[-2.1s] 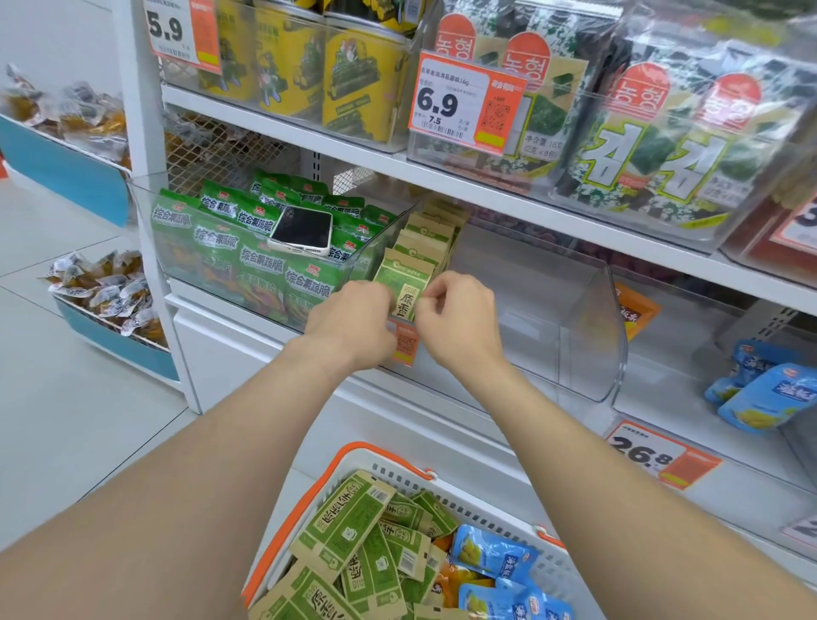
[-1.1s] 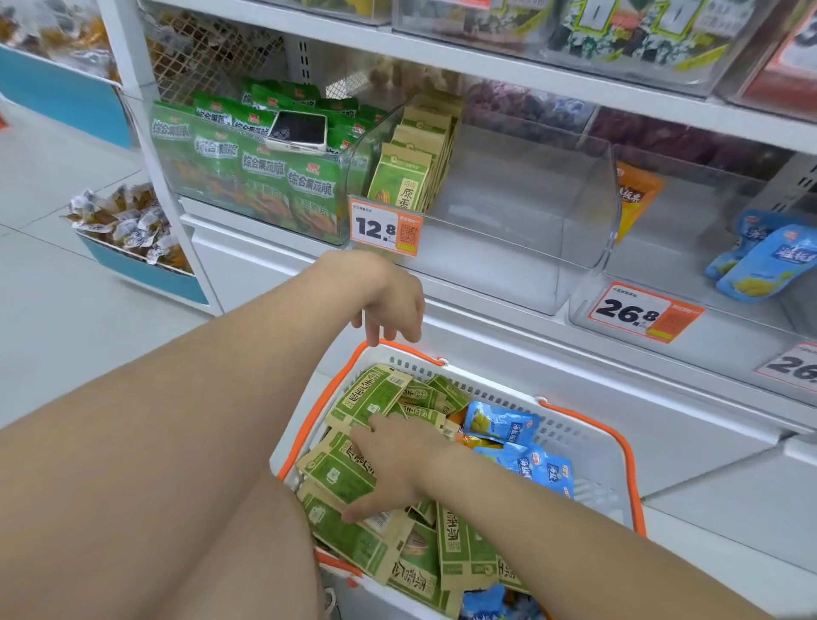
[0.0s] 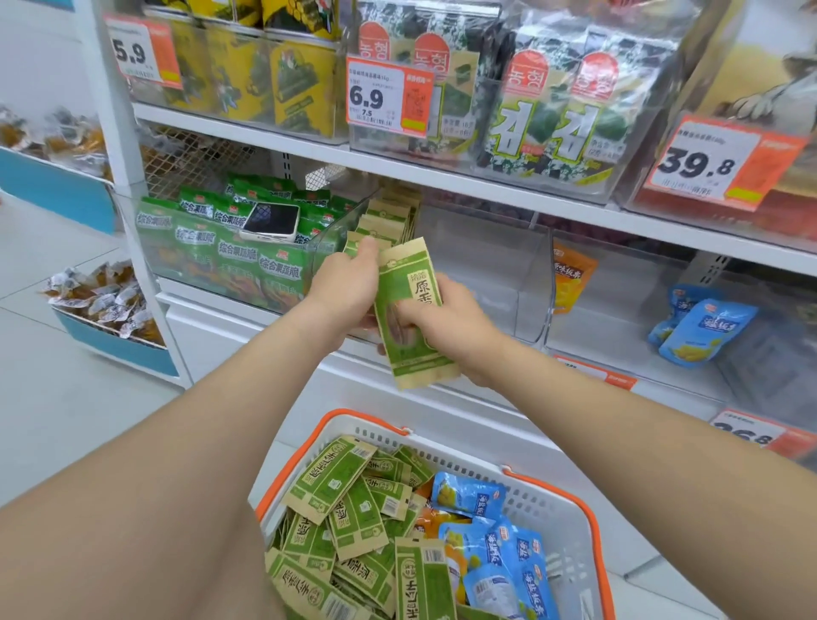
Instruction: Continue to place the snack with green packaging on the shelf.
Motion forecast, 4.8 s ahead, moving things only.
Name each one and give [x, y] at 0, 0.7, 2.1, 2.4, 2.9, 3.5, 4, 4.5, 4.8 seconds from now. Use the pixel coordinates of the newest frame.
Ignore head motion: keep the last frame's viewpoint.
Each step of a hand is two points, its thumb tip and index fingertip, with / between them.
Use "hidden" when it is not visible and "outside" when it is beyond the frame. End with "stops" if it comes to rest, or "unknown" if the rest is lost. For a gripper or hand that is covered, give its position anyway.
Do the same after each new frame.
green sunflower seed packet: [412, 313] [406, 294] [370, 270] [364, 263] [363, 268] [357, 260] [359, 260] [351, 256] [351, 256]
left hand: [371, 236]/[384, 276] [392, 255]/[402, 264] [351, 295]/[343, 285] [361, 297]/[351, 280] [365, 301]/[353, 295] [361, 293]/[355, 284] [349, 294]/[351, 278] [353, 453]/[347, 444] [377, 557]/[416, 538]
right hand: [399, 326]/[395, 307] [431, 289]/[410, 275] [353, 296]/[360, 293] [351, 285]/[370, 282] [349, 294]/[373, 275] [367, 290]/[369, 277] [378, 272]/[390, 277] [419, 459]/[425, 460] [455, 487]/[470, 489]

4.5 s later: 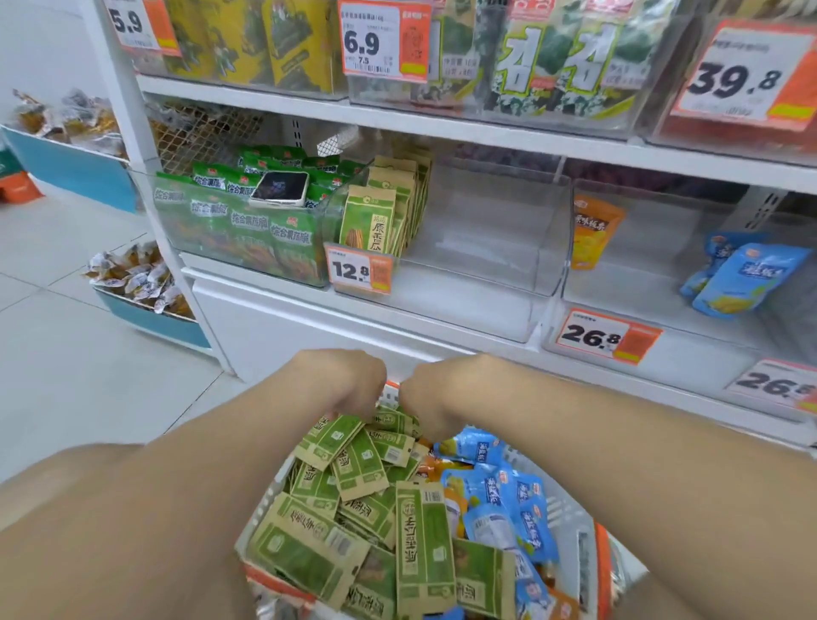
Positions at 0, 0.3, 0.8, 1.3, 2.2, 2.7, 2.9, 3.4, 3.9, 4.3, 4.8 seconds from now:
green sunflower seed packet: [424, 547] [424, 547] [458, 557] [445, 400] [421, 290] [397, 197] [384, 199] [369, 209] [365, 218] stops
left hand: [370, 412]/[364, 404] [397, 508]/[436, 492] [423, 560]/[465, 516] [452, 373]/[465, 415] [386, 263]/[401, 269] [353, 197]/[383, 203] [334, 249]/[342, 216] [351, 230]/[332, 189] [348, 240]/[343, 244] [360, 291]/[346, 299] [345, 497]/[344, 483]
right hand: [433, 416]/[438, 416] [469, 442]/[484, 444] [495, 439]/[506, 438] [477, 407]/[483, 385] [427, 272]/[439, 268] [411, 192]/[418, 199] [404, 197]/[407, 200] [369, 241]/[384, 247] [365, 238]/[390, 255] [397, 266]/[392, 277] [412, 468]/[426, 468]

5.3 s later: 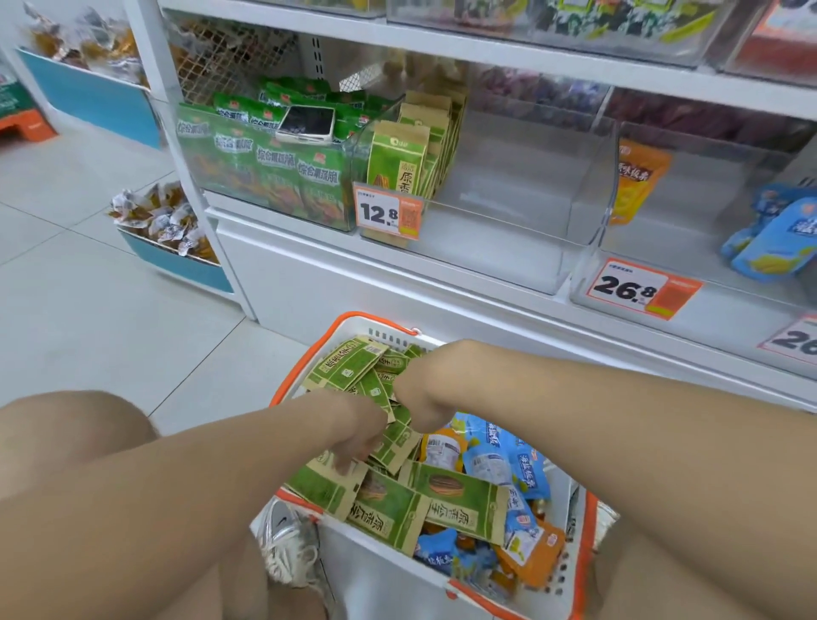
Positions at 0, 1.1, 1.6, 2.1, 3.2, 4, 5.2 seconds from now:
green sunflower seed packet: [325, 482] [413, 234] [413, 172] [396, 148] [414, 157] [415, 149] [384, 164]
left hand: [350, 470]/[362, 450] [375, 179]/[401, 224] [368, 126]/[394, 165] [363, 173]/[369, 142] [428, 184]/[402, 108] [423, 176]/[403, 120] [395, 174]/[383, 173]
right hand: [419, 408]/[434, 413] [429, 219]/[424, 208] [420, 200]/[430, 183] [403, 172]/[414, 170] [447, 177]/[413, 150] [435, 162]/[424, 147] [424, 195]/[434, 222]

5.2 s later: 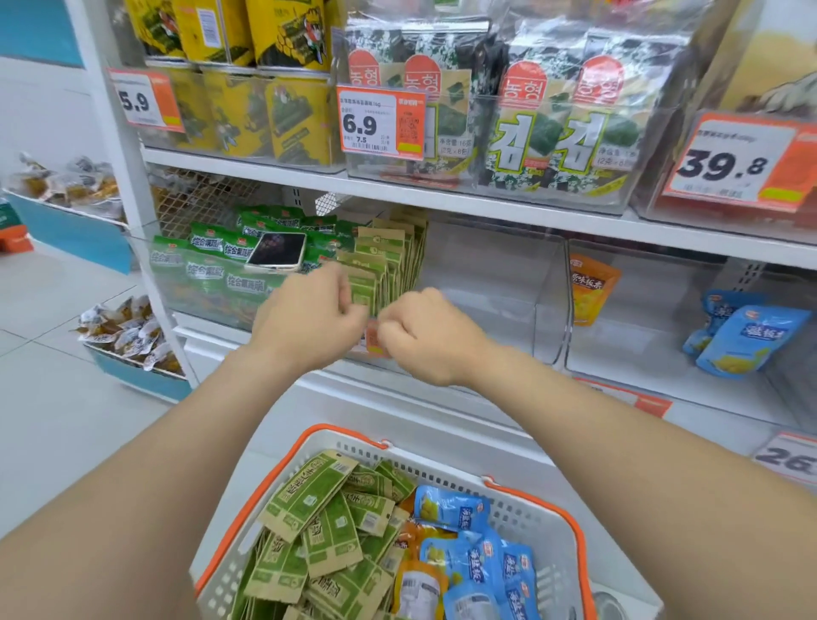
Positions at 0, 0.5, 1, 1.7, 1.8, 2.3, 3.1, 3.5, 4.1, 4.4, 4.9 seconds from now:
green sunflower seed packet: outside outside outside [398, 573] [392, 497] [393, 374] [377, 277] [352, 287] [359, 291] [374, 281] [377, 276]
left hand: [357, 309]/[346, 308] [356, 589]/[363, 567] outside [414, 513]/[416, 514] [409, 435]/[415, 440] [361, 334]/[368, 329] [322, 315]/[340, 291] [313, 297]/[322, 272] [342, 300]/[340, 239] [381, 300]/[364, 241] [383, 291]/[370, 249]
right hand: [386, 329]/[398, 354] [426, 514]/[438, 523] [431, 534]/[452, 543] [439, 496]/[463, 497] [435, 463]/[449, 451] [410, 348]/[414, 366] [394, 277]/[397, 261] [366, 286]/[372, 288] [415, 284]/[405, 302] [399, 304]/[393, 300] [402, 305]/[397, 307]

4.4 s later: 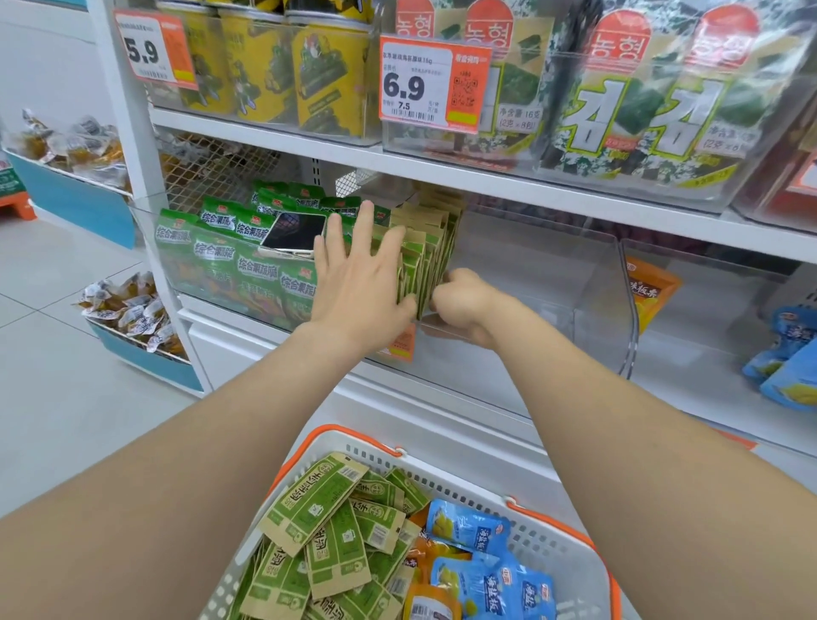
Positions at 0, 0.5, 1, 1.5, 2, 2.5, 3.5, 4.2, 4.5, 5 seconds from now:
green sunflower seed packet: [403, 275] [406, 269] [391, 274] [362, 279] stops
green sunflower seed packet: outside outside outside outside outside outside [487, 429] [492, 338] [514, 301] [494, 262]
left hand: [410, 297]/[396, 228] [412, 287]/[400, 238] [416, 276]/[379, 227] [480, 464]/[478, 466] outside outside [444, 377]/[471, 384] [458, 271]/[473, 318] [412, 299]/[416, 257] [424, 288]/[424, 266]
right hand: [429, 302]/[420, 296] [430, 303]/[423, 303] [470, 320]/[452, 330] [532, 522]/[516, 530] outside outside [508, 415]/[522, 419] [520, 322]/[502, 347] [550, 286]/[536, 319] [512, 262]/[520, 259]

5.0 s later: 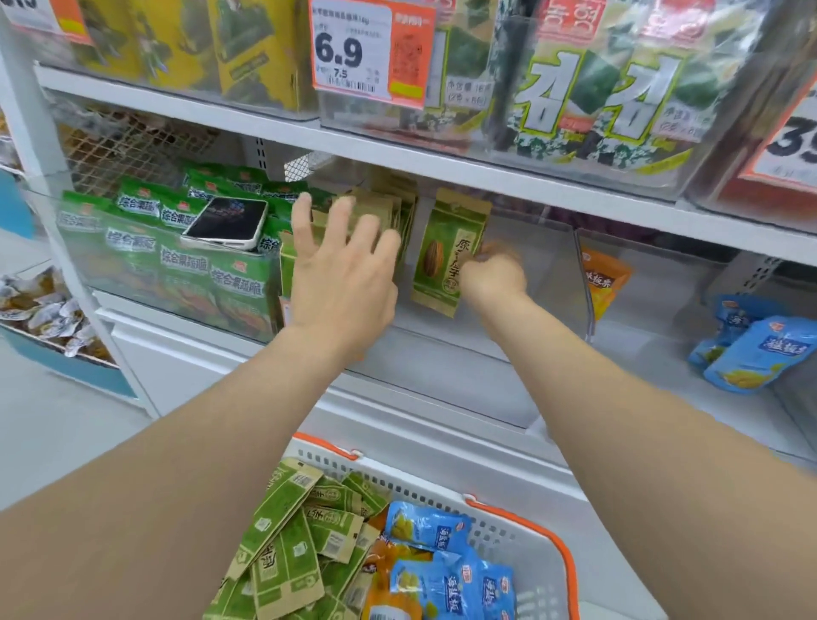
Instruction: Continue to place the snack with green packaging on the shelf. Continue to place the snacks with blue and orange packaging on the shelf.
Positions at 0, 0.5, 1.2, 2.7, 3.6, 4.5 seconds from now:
green sunflower seed packet: [449, 252] [434, 233] [423, 229] [433, 234] stops
left hand: [373, 282]/[373, 257] [370, 280]/[369, 269] [369, 281]/[370, 273] [394, 332]/[369, 352] outside outside
right hand: [468, 252]/[477, 249] [448, 239]/[464, 234] [450, 235]/[445, 234] [447, 296]/[428, 313] [547, 592]/[530, 576] [558, 571]/[557, 574]

